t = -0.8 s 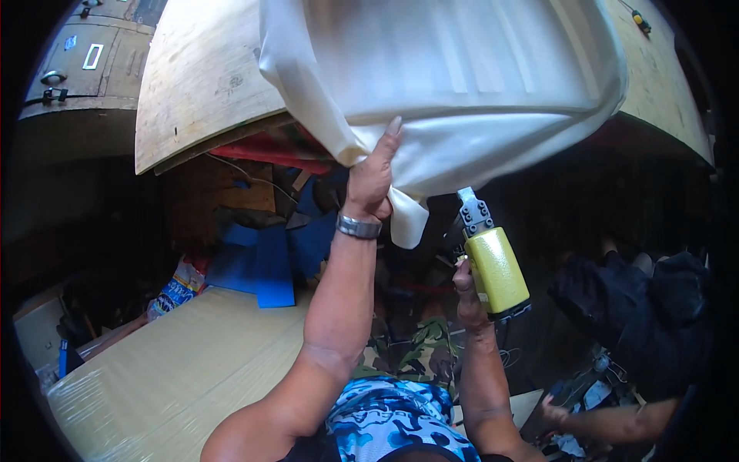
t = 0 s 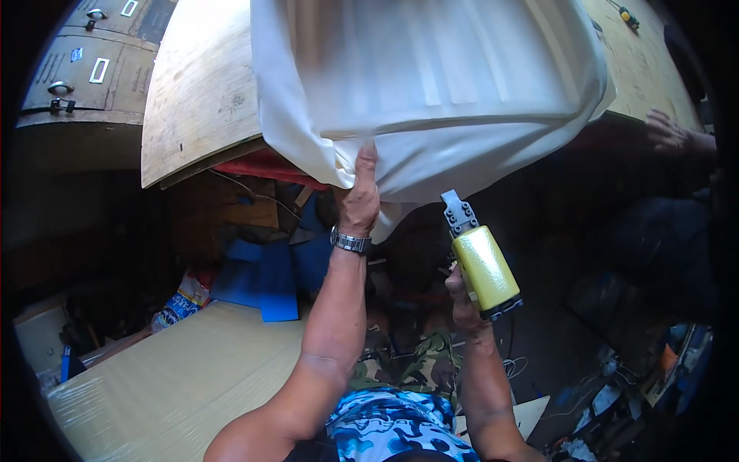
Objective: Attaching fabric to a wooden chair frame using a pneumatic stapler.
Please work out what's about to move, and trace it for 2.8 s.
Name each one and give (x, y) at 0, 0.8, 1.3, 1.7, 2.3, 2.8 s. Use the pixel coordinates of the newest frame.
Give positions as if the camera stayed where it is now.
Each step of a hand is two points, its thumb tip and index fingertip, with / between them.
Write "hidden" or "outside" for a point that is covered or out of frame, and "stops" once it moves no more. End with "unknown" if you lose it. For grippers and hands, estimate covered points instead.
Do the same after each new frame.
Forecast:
yellow pneumatic stapler: (483, 261) (445, 248) (435, 230) (451, 219) (435, 222) (417, 258)
chair seat covered in white fabric: (430, 83) (431, 97) (393, 106) (401, 105) (403, 102) (425, 92)
left hand: (366, 147)/(357, 139) (390, 167)/(390, 157) (373, 163)/(378, 151) (381, 161)/(390, 149) (388, 160)/(397, 150) (395, 158)/(388, 143)
right hand: (439, 280)/(454, 260) (410, 263)/(428, 239) (417, 238)/(430, 215) (428, 225)/(446, 207) (407, 223)/(425, 209) (397, 265)/(411, 251)

